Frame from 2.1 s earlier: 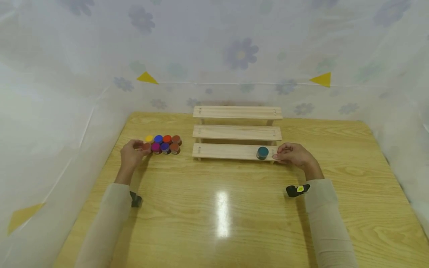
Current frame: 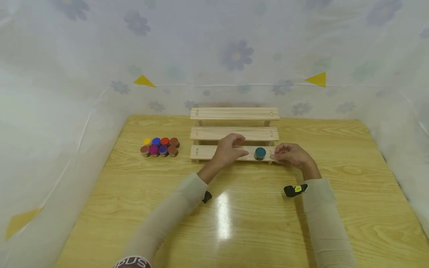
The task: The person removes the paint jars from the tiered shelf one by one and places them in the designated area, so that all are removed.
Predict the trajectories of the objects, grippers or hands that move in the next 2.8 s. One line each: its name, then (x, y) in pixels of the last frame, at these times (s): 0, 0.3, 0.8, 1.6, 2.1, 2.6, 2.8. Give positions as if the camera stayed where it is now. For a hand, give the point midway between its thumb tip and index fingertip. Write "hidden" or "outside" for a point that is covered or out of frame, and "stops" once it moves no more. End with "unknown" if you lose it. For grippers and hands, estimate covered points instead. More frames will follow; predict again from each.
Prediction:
paint jar with teal lid: (260, 154) (260, 154) (260, 154) (248, 152) (230, 149) (208, 144) (199, 145)
left hand: (249, 145) (258, 151) (264, 154) (251, 153) (233, 148) (210, 145) (200, 145)

